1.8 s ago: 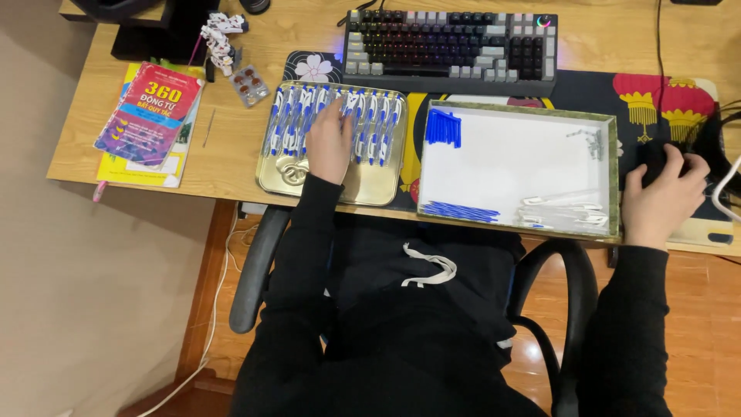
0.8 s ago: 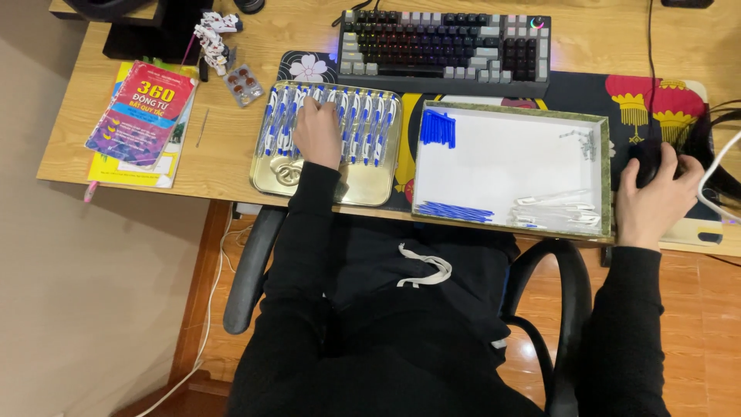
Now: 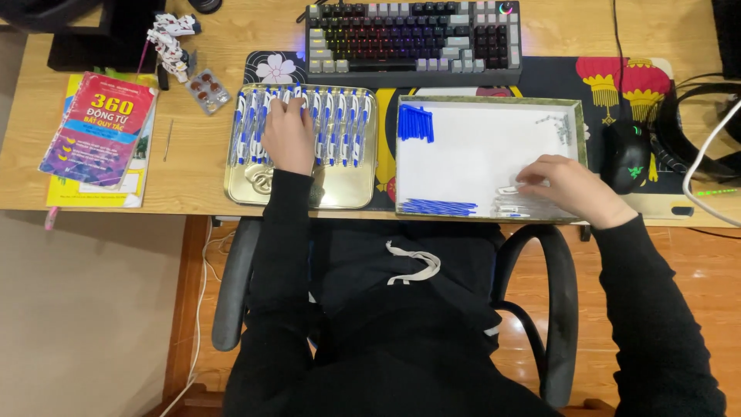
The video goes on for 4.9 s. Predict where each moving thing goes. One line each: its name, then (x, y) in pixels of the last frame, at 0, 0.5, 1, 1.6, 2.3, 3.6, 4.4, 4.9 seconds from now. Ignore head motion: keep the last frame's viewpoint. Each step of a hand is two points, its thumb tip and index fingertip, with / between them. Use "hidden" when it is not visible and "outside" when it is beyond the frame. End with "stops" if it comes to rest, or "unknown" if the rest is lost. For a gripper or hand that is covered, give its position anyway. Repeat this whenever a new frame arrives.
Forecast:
clear pen barrel with white clip: (527, 190) (496, 172) (411, 200) (382, 210) (410, 218) (408, 222) (401, 218) (393, 212)
left hand: (303, 110)/(302, 102) (387, 183)/(392, 169) (401, 211)/(401, 196) (384, 196)/(399, 195) (413, 218)/(424, 210) (422, 224)/(426, 209) (414, 218)/(413, 208) (405, 210)/(401, 206)
right hand: (520, 189)/(519, 184) (493, 181)/(490, 174) (475, 154)/(479, 141) (493, 139)/(530, 124) (495, 162)/(494, 159) (432, 216)/(424, 208) (429, 208)/(430, 205) (431, 209)/(433, 207)

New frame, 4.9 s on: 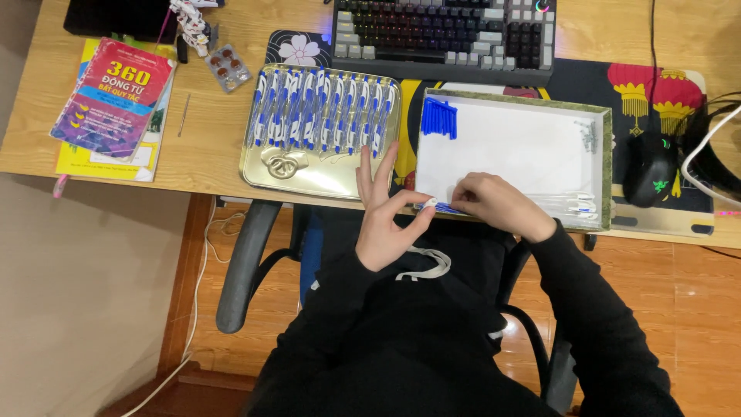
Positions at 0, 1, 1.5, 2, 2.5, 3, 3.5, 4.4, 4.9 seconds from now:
clear pen barrel with white clip: (421, 207) (422, 204) (416, 208) (420, 207) (414, 201) stops
thin blue ink refill: hidden (458, 182) (455, 200) (456, 202) hidden hidden hidden hidden hidden
blue plastic pen plunger: hidden hidden hidden hidden hidden hidden (468, 140) (453, 165) (442, 192)
right hand: (454, 207)/(455, 204) (471, 188)/(468, 184) (471, 200)/(462, 194) (474, 205)/(466, 199) (470, 140)/(463, 129) (465, 145)/(455, 127) (473, 141)/(474, 137) (457, 176)/(454, 157) (445, 196)/(438, 187)

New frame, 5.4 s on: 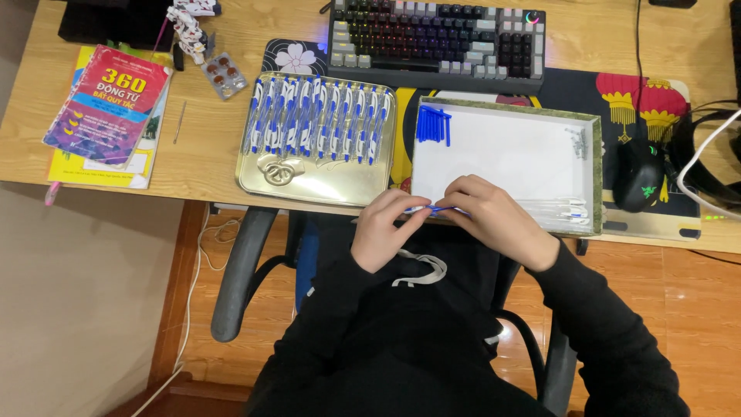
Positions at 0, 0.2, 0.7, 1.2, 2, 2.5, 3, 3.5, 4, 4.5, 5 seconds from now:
left hand: (427, 210)/(429, 201) (427, 211)/(429, 203) (427, 211)/(429, 203) (427, 211)/(429, 204) (433, 218)/(434, 208) (432, 216)/(434, 205) (433, 217)/(436, 206) (432, 216)/(435, 205) (432, 219)/(434, 206) (430, 217)/(424, 181) (426, 213)/(428, 199)
right hand: (445, 210)/(443, 207) (447, 209)/(445, 207) (445, 210)/(441, 200) (450, 208)/(442, 203) (447, 216)/(439, 211) (452, 211)/(445, 204) (447, 215)/(438, 211) (450, 210)/(443, 203) (440, 217)/(434, 213) (441, 218)/(427, 207) (462, 202)/(450, 195)

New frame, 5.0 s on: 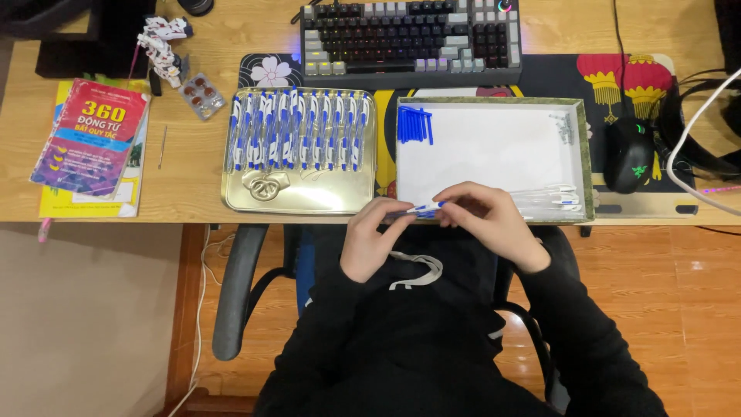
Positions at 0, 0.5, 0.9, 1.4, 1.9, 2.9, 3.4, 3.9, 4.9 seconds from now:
clear pen barrel with white clip: (411, 211) (415, 212) (414, 215) (383, 197) (320, 161) (310, 129) (310, 122) (311, 121) hidden
left hand: (413, 217)/(413, 203) (414, 217)/(417, 204) (405, 214)/(409, 206) (381, 202)/(384, 189) (334, 174)/(322, 162) (307, 136)/(301, 148) (304, 141)/(300, 128) (309, 140)/(306, 134) (357, 176)/(359, 166)
right hand: (445, 204)/(432, 198) (453, 202)/(429, 202) (451, 197)/(422, 204) (553, 131)/(528, 134) (623, 135)/(641, 119) (619, 148)/(639, 124) (618, 148)/(639, 125) (618, 149)/(644, 121) (539, 184)/(538, 175)

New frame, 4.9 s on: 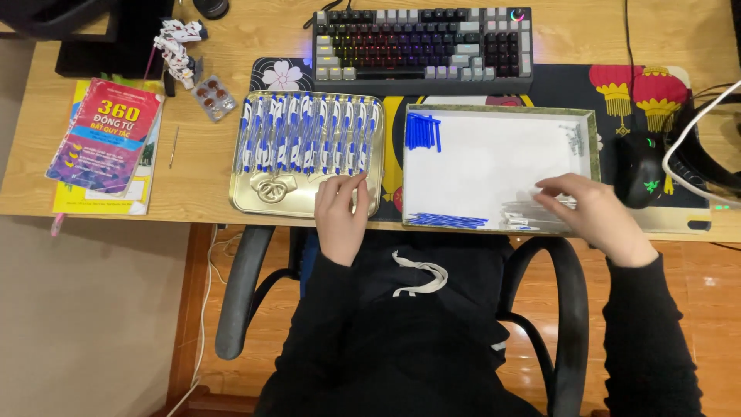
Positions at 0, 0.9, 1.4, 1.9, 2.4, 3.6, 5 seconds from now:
clear pen barrel with white clip: hidden (546, 200) (449, 219) (423, 194) (421, 188) (431, 201) (434, 203)
left hand: (362, 184)/(365, 174) (368, 193)/(374, 182) (432, 231)/(439, 212) (402, 215)/(405, 198) (398, 211)/(404, 200) (403, 213)/(413, 205) (405, 216)/(415, 209)
right hand: (544, 197)/(544, 188) (528, 205)/(525, 204) (468, 215)/(462, 201) (528, 151)/(547, 126) (526, 161)/(554, 139) (553, 142)/(552, 140) (573, 144)/(576, 151)

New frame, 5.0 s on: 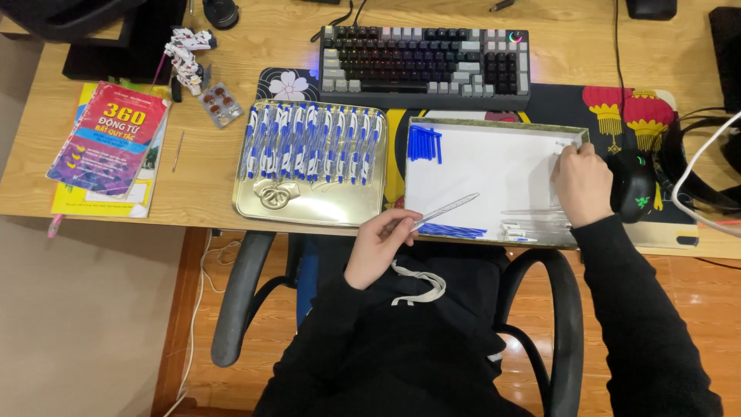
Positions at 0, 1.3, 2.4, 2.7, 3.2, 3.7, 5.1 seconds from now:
clear pen barrel with white clip: (439, 212) (425, 243) (417, 238) (417, 236) (409, 227) (403, 224) (391, 218)
left hand: (411, 223)/(420, 217) (410, 226)/(415, 227) (428, 239)/(433, 226) (429, 238)/(432, 225) (422, 226)/(427, 216) (419, 226)/(421, 212) (406, 216)/(408, 207)
right hand: (570, 159)/(572, 166) (518, 170)/(512, 163) (433, 235)/(433, 231) (429, 235)/(422, 218) (439, 235)/(441, 231) (442, 220)/(441, 219) (438, 174)/(432, 156)

